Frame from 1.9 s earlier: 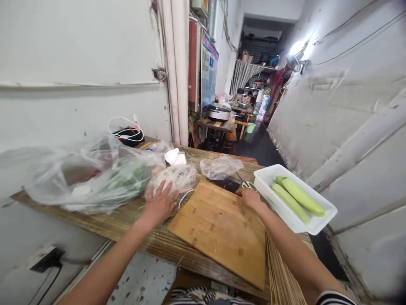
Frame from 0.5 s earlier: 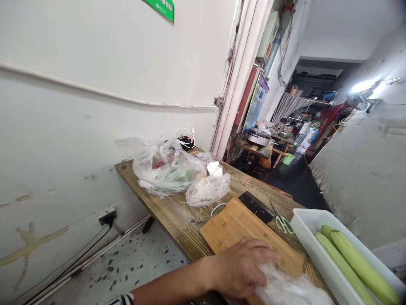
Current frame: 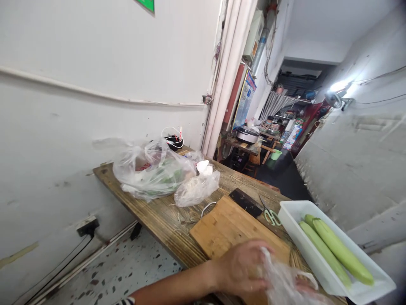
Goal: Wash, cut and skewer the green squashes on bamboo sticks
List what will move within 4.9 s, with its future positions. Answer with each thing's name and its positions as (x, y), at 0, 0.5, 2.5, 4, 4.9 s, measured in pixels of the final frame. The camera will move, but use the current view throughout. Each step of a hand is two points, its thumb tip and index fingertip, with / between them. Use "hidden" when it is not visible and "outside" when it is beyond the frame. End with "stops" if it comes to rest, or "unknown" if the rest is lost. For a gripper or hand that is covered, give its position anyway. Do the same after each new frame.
empty clear plastic bag: (289, 284) (269, 279) outside hidden hidden
large green squash: (343, 251) (343, 251) (343, 251) (327, 236) (217, 235)
left hand: (272, 289)/(275, 272) (279, 264)/(275, 266) unknown

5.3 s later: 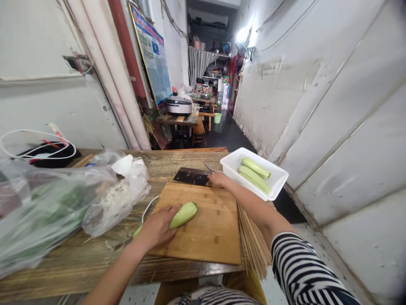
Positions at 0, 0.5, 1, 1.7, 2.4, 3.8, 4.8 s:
large green squash: (170, 221) (171, 214) (174, 217) (173, 219) (173, 218) (193, 219) (198, 217)
black cleaver with wooden handle: (192, 177) (187, 176) (209, 199) (209, 205) (208, 209) (217, 197) (227, 191)
left hand: (172, 227)/(180, 204) (185, 217)/(184, 200) (193, 216)/(190, 200) (191, 217)/(188, 202) (190, 216)/(188, 202) (195, 242)/(199, 221) (203, 212)/(203, 185)
right hand: (209, 186)/(210, 182) (209, 183)/(206, 172) (234, 207)/(233, 208) (234, 215)/(230, 213) (228, 219)/(228, 221) (243, 216)/(245, 222) (247, 210)/(246, 213)

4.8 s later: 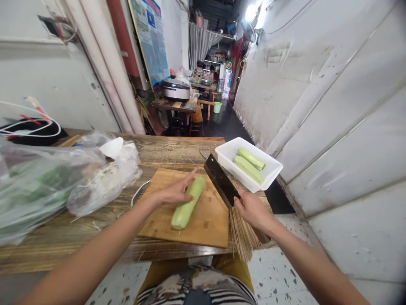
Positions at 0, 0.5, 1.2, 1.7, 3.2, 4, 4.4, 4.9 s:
black cleaver with wooden handle: (220, 180) (240, 193) (242, 203) (242, 199) (275, 228) (370, 263) (377, 280) (338, 228)
left hand: (192, 198)/(194, 171) (212, 205)/(206, 190) (215, 204)/(208, 191) (215, 206)/(208, 191) (223, 165)/(220, 164) unknown
right hand: (237, 197)/(236, 200) (257, 214)/(255, 217) (257, 228)/(255, 228) (257, 224)/(254, 222) (309, 263)/(305, 247) outside outside (339, 266)/(334, 276)

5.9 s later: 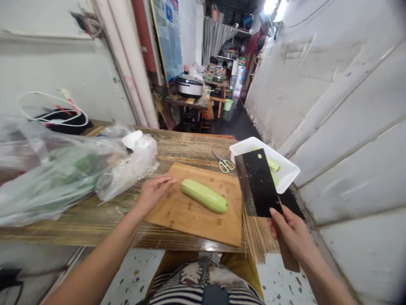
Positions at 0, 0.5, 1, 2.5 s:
black cleaver with wooden handle: (258, 182) (250, 181) (245, 174) (203, 176)
left hand: (175, 181)/(176, 182) outside unknown
right hand: (270, 209)/(273, 219) (257, 206)/(260, 213) (256, 197)/(262, 206) (224, 181)/(228, 187)

